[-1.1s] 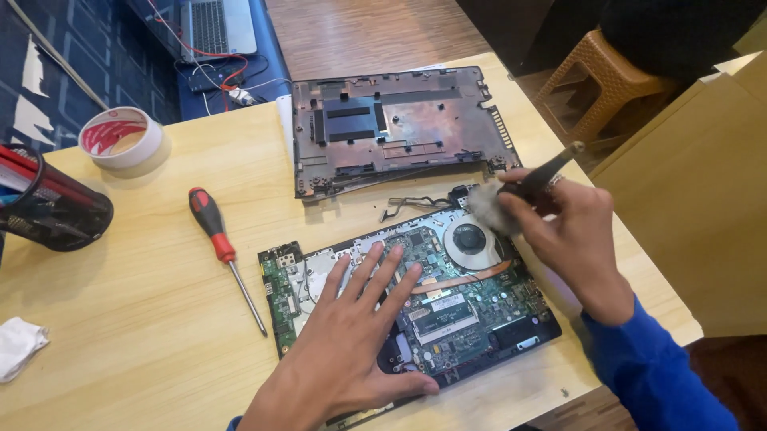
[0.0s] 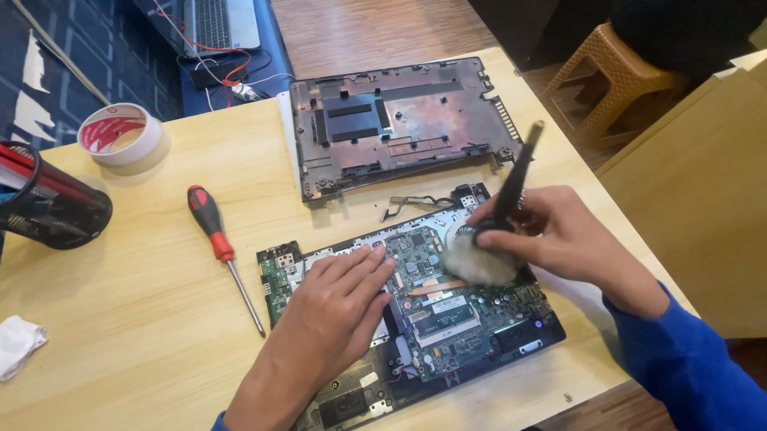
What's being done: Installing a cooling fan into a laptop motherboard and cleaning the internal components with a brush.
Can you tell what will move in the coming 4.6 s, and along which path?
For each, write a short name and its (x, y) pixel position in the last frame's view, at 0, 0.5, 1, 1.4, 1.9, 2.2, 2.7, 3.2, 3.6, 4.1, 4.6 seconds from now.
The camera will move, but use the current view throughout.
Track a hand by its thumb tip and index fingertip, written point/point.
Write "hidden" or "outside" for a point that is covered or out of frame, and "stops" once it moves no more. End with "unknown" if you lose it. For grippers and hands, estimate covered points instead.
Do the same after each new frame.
black-handled cleaning brush with white bristles: (501, 215) (570, 177) (530, 184) (594, 258) (594, 269) (598, 255) stops
left hand: (390, 299)/(398, 263) (389, 303)/(396, 265) (389, 294)/(396, 266) (413, 217)/(396, 217) (432, 227)/(433, 232) (416, 243)/(425, 245) (415, 253)/(430, 237) (415, 246)/(418, 222) (434, 255)/(436, 244) (439, 258)/(437, 240) (434, 261)/(432, 244)
right hand: (489, 228)/(481, 207) (535, 183)/(545, 183) (507, 194)/(512, 185) (564, 255)/(568, 259) (558, 231)/(563, 208) (543, 176)/(556, 156) (429, 257)/(418, 243) (454, 243)/(451, 238) (460, 246)/(471, 256) (457, 241)/(456, 245) (451, 242)/(452, 245)

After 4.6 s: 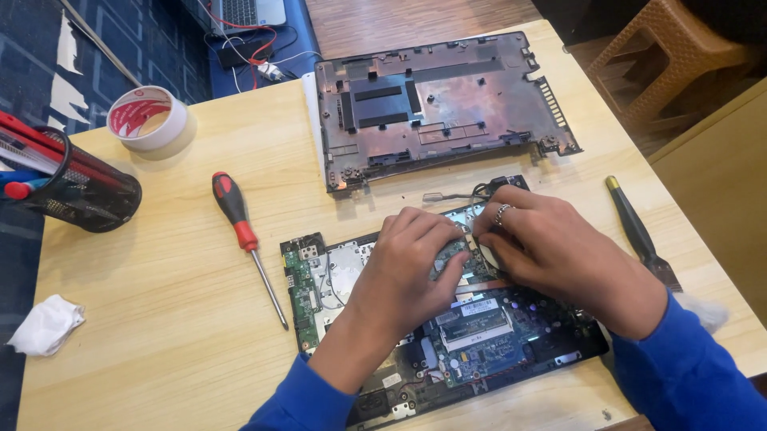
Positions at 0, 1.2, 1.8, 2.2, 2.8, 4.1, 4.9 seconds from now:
left hand: (464, 257)/(463, 239) (476, 250)/(471, 229) (476, 248)/(475, 231) (476, 251)/(480, 218) (479, 251)/(492, 207) (449, 256)/(458, 245) (411, 219)/(419, 215)
right hand: (484, 237)/(484, 239) (484, 237)/(488, 230) (491, 227)/(486, 221) (494, 228)/(485, 222) (493, 228)/(496, 223) (476, 242)/(476, 223) (453, 210)/(455, 191)

